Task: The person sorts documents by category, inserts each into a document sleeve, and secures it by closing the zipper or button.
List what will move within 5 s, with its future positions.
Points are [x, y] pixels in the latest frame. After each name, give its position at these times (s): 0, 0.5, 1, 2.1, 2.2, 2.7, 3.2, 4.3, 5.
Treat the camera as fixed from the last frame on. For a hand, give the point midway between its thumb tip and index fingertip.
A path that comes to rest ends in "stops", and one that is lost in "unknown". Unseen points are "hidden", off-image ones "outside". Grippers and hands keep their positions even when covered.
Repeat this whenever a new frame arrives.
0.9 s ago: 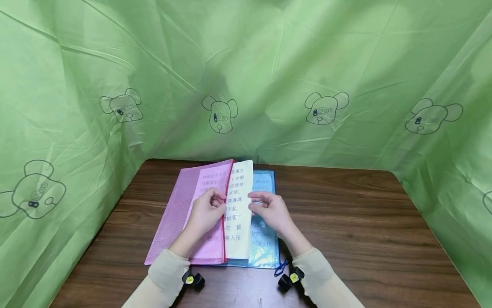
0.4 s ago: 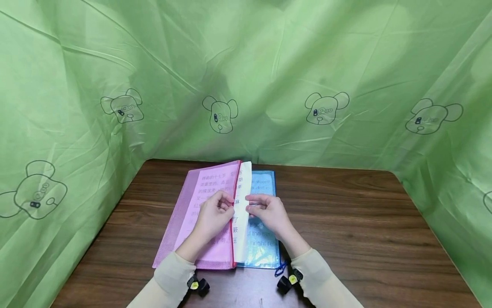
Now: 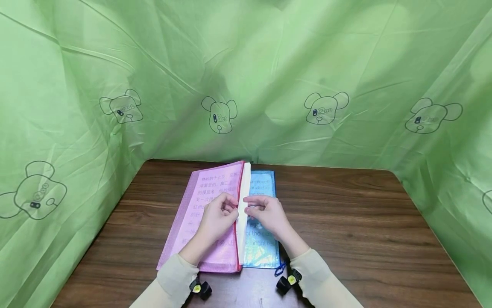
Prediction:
pink zippered document sleeve: [204, 217] [209, 219] [210, 220] [209, 226] [209, 226] [209, 226] [209, 226] [213, 229] [214, 231]
white sheet with Chinese text: [217, 215] [214, 217] [213, 218] [212, 225] [212, 225] [212, 225] [212, 225] [215, 228] [216, 231]
left hand: [234, 210] [238, 212] [240, 213] [235, 215] [234, 214] [233, 190] [240, 174] [245, 173] [245, 173]
right hand: [243, 207] [242, 208] [243, 206] [254, 204] [257, 203] [265, 189] [259, 178] [250, 176] [250, 179]

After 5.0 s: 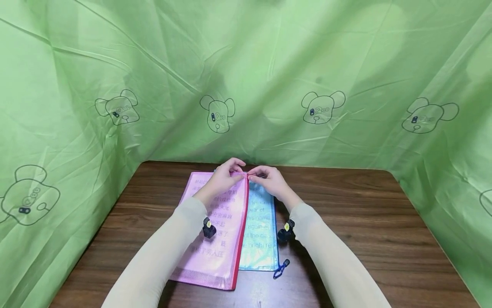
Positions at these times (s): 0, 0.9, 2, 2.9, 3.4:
pink zippered document sleeve: [209, 226] [210, 226] [199, 215] [193, 216] [168, 213]
white sheet with Chinese text: [211, 225] [213, 226] [202, 214] [195, 215] [170, 212]
left hand: [242, 170] [239, 170] [196, 145] [190, 148] [197, 158]
right hand: [247, 176] [248, 182] [252, 235] [259, 237] [299, 229]

